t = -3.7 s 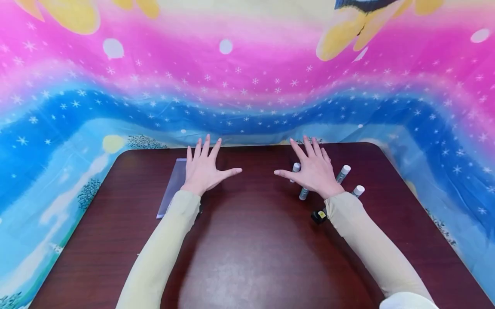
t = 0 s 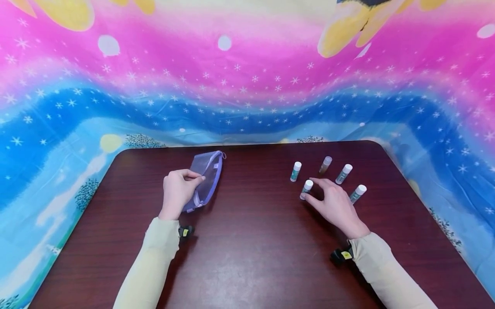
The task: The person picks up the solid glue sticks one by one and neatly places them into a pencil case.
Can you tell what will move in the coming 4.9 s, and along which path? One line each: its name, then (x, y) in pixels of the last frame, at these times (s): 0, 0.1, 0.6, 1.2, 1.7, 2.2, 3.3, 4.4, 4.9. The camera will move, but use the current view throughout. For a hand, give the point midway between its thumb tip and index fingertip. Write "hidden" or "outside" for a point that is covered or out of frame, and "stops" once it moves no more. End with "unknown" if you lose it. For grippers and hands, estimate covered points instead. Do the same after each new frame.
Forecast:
purple mesh pencil case: (202, 181) (205, 181) (212, 181) (214, 182) stops
white and green glue stick: (306, 190) (306, 190) (306, 190) (306, 189) (306, 190) (306, 188) (296, 183) (272, 183) (263, 184)
left hand: (204, 177) (206, 177) (212, 178) (216, 179) (217, 181) stops
right hand: (310, 188) (310, 188) (311, 188) (307, 190) (306, 192) (306, 194) (298, 188) (274, 188) (265, 189)

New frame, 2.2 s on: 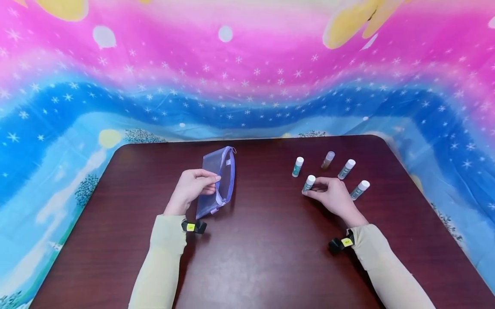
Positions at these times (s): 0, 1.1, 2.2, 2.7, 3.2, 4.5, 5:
white and green glue stick: (309, 185) (299, 179) (274, 179) (265, 180) (260, 178) (243, 170) (238, 167)
right hand: (308, 190) (300, 184) (276, 185) (267, 185) (262, 183) (245, 173) (240, 169)

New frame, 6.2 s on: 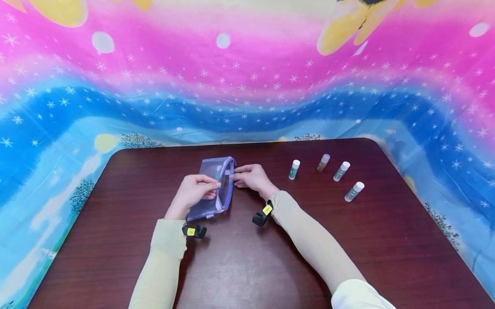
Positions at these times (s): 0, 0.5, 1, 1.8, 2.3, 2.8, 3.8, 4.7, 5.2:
white and green glue stick: (219, 176) (205, 176) stops
right hand: (234, 174) (235, 170) (242, 169) (263, 161) (273, 157) (287, 154) (309, 148) (302, 159) (298, 165)

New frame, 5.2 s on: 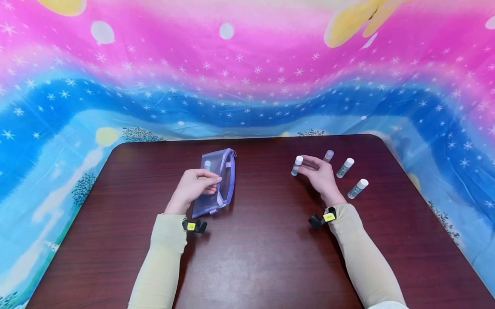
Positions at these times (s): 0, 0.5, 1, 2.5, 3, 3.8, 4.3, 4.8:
white and green glue stick: (297, 166) (296, 166) (296, 166) (286, 159) (275, 158) (263, 159) (259, 160) (254, 162)
right hand: (301, 161) (299, 165) (299, 167) (288, 162) (277, 160) (266, 161) (261, 162) (255, 163)

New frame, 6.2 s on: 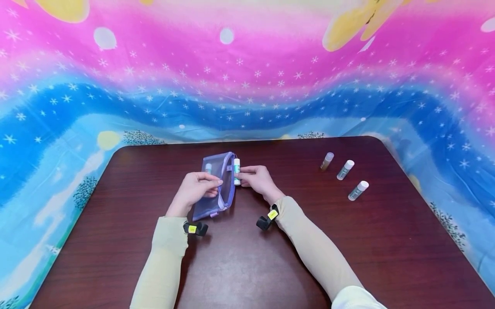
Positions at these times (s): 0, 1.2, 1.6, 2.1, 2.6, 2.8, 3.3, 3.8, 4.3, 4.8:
white and green glue stick: (237, 172) (213, 175) stops
right hand: (238, 172) (241, 169) (247, 167) (260, 163) (271, 162) (274, 162) (279, 159) (291, 150) (303, 144) (323, 136)

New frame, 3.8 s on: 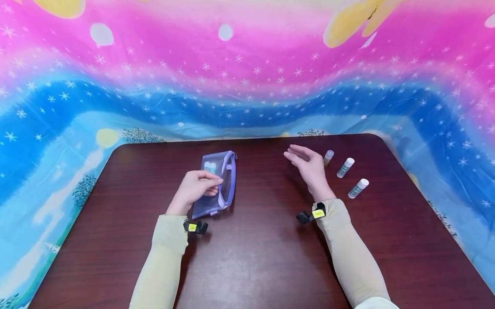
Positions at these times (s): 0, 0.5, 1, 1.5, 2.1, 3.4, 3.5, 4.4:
glue stick with lilac cap: (327, 159) (327, 159) (327, 159) (327, 159) (327, 159) (319, 157) stops
right hand: (291, 149) (303, 142) (323, 134) (334, 134) (333, 140) (319, 156) (318, 156) (316, 160)

